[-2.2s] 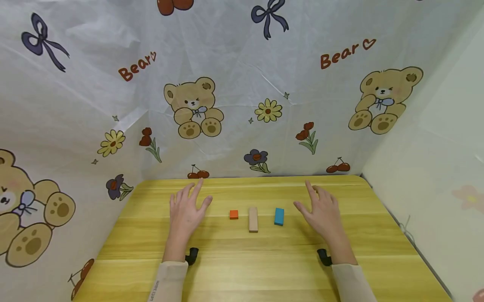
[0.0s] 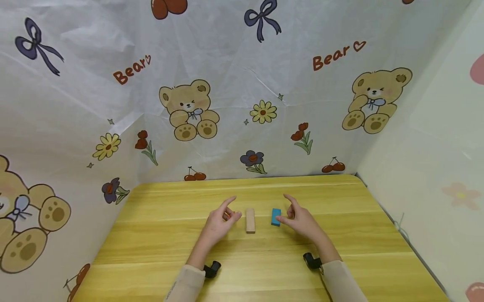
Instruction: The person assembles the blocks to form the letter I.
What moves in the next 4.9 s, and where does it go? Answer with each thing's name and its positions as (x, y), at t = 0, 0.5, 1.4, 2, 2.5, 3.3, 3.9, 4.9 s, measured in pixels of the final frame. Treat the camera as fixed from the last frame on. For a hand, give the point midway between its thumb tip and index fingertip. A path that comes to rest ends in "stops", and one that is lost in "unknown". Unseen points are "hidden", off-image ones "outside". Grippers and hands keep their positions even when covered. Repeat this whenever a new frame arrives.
left hand: (242, 205) (248, 212) (251, 221) stops
right hand: (283, 207) (283, 210) (280, 214) (280, 217) (280, 217) (280, 218) (280, 217) (277, 215)

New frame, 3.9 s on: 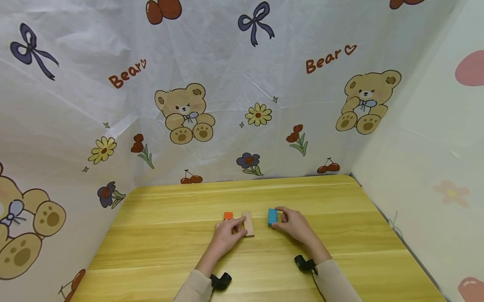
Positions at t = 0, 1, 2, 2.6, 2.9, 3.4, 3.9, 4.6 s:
blue rectangular block: (272, 217) (269, 214) (265, 215) (260, 219) (259, 222) (255, 230) (253, 236) (252, 242)
right hand: (276, 218) (273, 216) (269, 217) (264, 222) (263, 225) (259, 233) (257, 238) (256, 244)

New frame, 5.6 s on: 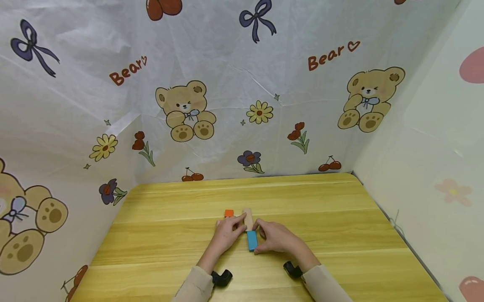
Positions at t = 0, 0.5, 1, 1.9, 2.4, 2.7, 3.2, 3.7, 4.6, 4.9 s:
right hand: (256, 243) (255, 243) (254, 243) (253, 230) stops

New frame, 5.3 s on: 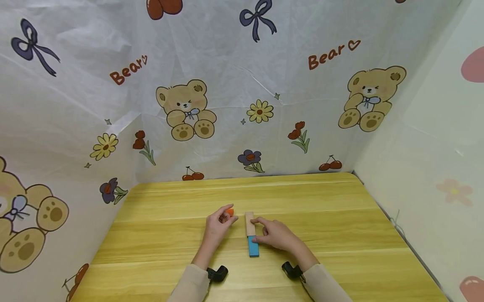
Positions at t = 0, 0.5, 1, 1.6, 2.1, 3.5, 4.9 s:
small orange square block: (230, 212) (230, 212) (230, 212) (229, 213) (231, 213) (240, 205) (247, 205)
left hand: (239, 212) (232, 211) (230, 212) (231, 213) (232, 214) (242, 206) (249, 206)

